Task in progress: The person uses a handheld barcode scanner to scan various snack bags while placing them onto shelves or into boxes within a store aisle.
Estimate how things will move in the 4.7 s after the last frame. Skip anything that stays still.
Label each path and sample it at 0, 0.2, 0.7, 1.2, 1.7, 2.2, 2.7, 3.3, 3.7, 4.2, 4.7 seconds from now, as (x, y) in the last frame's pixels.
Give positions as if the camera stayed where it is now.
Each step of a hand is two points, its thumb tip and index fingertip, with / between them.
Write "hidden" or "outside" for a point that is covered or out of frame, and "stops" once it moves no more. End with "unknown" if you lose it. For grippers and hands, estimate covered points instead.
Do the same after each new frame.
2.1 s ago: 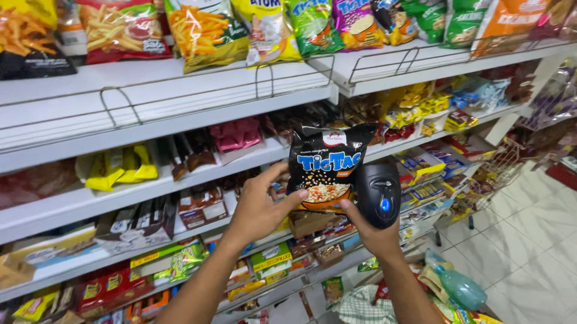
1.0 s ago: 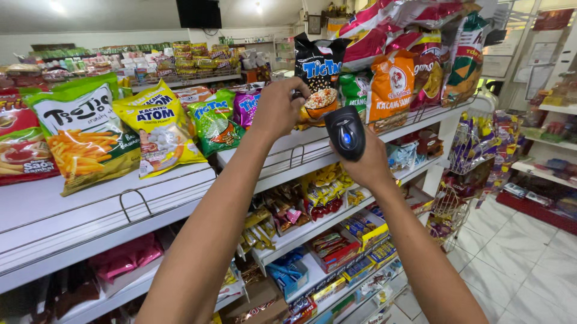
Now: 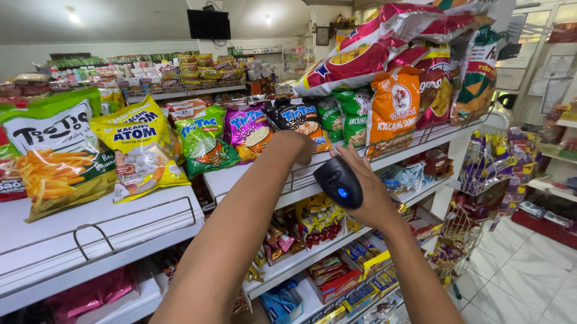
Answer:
black handheld barcode scanner: (339, 183) (336, 186) (335, 190) (343, 192) outside outside outside outside outside outside outside
left hand: (301, 161)/(306, 154) (303, 159)/(302, 155) (319, 163)/(312, 161) (338, 154)/(325, 158) (369, 317)/(376, 296) outside outside outside outside outside outside
right hand: (336, 197)/(332, 154) (336, 201)/(331, 155) (335, 201)/(333, 154) (347, 205)/(343, 159) outside/(392, 311) outside outside outside outside outside outside

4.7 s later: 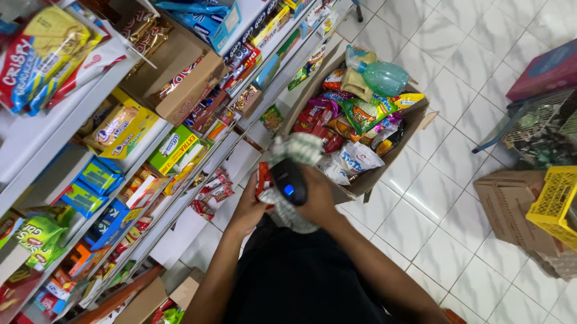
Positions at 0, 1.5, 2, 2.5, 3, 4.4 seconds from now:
black handheld barcode scanner: (289, 182) (273, 202) (313, 175) (337, 134) (308, 125) (291, 156)
red-orange TicTac snack bag: (264, 182) (232, 193) (286, 148) (269, 143) (267, 139) (238, 175)
green and white checkered cloth: (296, 162) (262, 177) (310, 146) (328, 154) (313, 156) (313, 156)
left hand: (273, 199)/(266, 170) (253, 161)/(272, 159) (278, 149)/(297, 146) (246, 147)/(261, 139) (246, 147)/(234, 139) (236, 186)/(251, 184)
right hand: (291, 199)/(295, 169) (273, 223)/(272, 192) (312, 187)/(319, 153) (335, 150)/(339, 134) (297, 149)/(296, 129) (268, 172)/(274, 156)

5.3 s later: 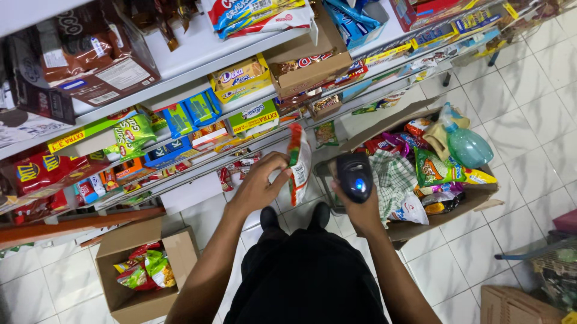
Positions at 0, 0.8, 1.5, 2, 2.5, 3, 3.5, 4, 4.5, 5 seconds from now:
black handheld barcode scanner: (354, 176) (306, 165) (284, 180) (284, 204) (307, 162) (358, 158) (452, 151) outside outside hidden
red-orange TicTac snack bag: (298, 165) (283, 195) (269, 196) (257, 180) (256, 166) (301, 157) (366, 136) outside outside hidden
left hand: (290, 173)/(284, 169) (278, 184)/(272, 185) (263, 180)/(265, 183) (241, 169)/(248, 175) (261, 193)/(265, 188) (265, 189)/(253, 161) (326, 156)/(331, 124) outside outside unknown
right hand: (331, 187)/(340, 179) (292, 179)/(297, 172) (287, 196)/(285, 175) (296, 218)/(289, 201) (294, 172)/(296, 167) (319, 171)/(340, 139) (389, 146)/(425, 119) (529, 14)/outside outside unknown

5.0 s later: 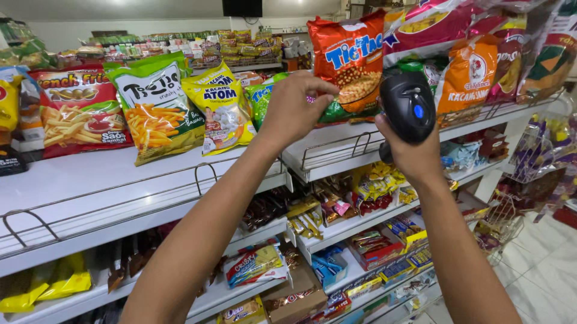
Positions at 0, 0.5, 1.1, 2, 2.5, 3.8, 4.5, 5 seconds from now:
black handheld barcode scanner: (408, 105) (377, 129) (378, 129) outside outside outside outside outside
red-orange TicTac snack bag: (348, 68) (316, 98) (318, 97) hidden hidden hidden hidden hidden
left hand: (333, 100)/(335, 92) (318, 138)/(313, 117) (323, 140)/(325, 115) outside/(461, 302) outside outside outside outside
right hand: (377, 123)/(388, 109) (361, 141)/(371, 126) (361, 141)/(368, 126) (492, 322)/(505, 304) outside outside outside outside

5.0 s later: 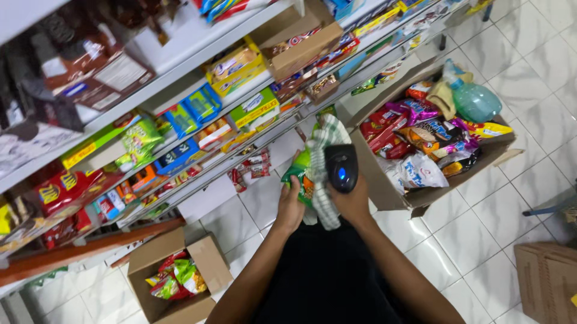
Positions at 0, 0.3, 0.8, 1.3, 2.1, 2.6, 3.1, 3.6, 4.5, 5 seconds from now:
black handheld barcode scanner: (341, 167) (339, 185) (348, 183) (437, 138) (397, 106) (352, 137) (297, 158) (267, 215) (285, 184) (321, 151)
green TicTac snack bag: (301, 176) (269, 177) (299, 183) (367, 149) (369, 135) (304, 152) (250, 180) (216, 188) (247, 175) (260, 168)
green and white checkered cloth: (324, 169) (308, 183) (314, 180) (404, 146) (406, 140) stops
left hand: (292, 171)/(299, 153) (252, 181)/(270, 168) (312, 183)/(324, 182) (360, 160)/(377, 165) (368, 158)/(359, 133) (317, 182)/(303, 154) (266, 213)/(246, 181) (245, 213)/(219, 187) (274, 229)/(248, 194) (231, 210)/(215, 178)
right hand: (326, 182)/(333, 173) (323, 196)/(331, 186) (339, 191)/(357, 167) (422, 148)/(430, 145) (378, 124)/(377, 113) (336, 161)/(337, 142) (288, 179)/(288, 169) (265, 236)/(273, 232) (265, 212)/(269, 190) (304, 187)/(301, 158)

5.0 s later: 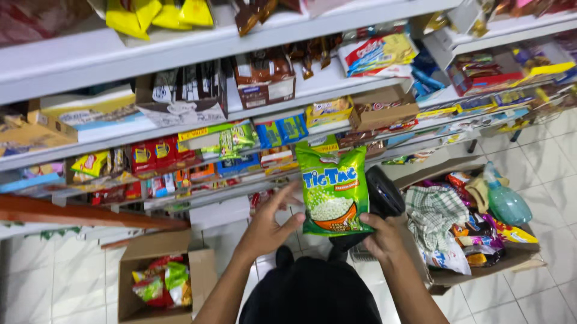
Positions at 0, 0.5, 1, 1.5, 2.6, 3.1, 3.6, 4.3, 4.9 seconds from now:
black handheld barcode scanner: (384, 192) (450, 159) outside outside outside outside (520, 267) (486, 230) (502, 244)
green TicTac snack bag: (333, 189) (387, 146) outside hidden outside outside hidden hidden hidden
green and white checkered cloth: (435, 214) (435, 214) (435, 214) (435, 214) (435, 214) (435, 214) (437, 226) (420, 222) (425, 215)
left hand: (306, 216)/(297, 185) (371, 168)/(369, 151) outside outside outside outside (453, 236)/(456, 232) (449, 191)/(457, 204) (439, 196)/(436, 197)
right hand: (362, 219)/(360, 193) (405, 173)/(427, 148) outside outside outside outside (502, 258)/(501, 258) (473, 230)/(475, 227) (483, 238)/(489, 239)

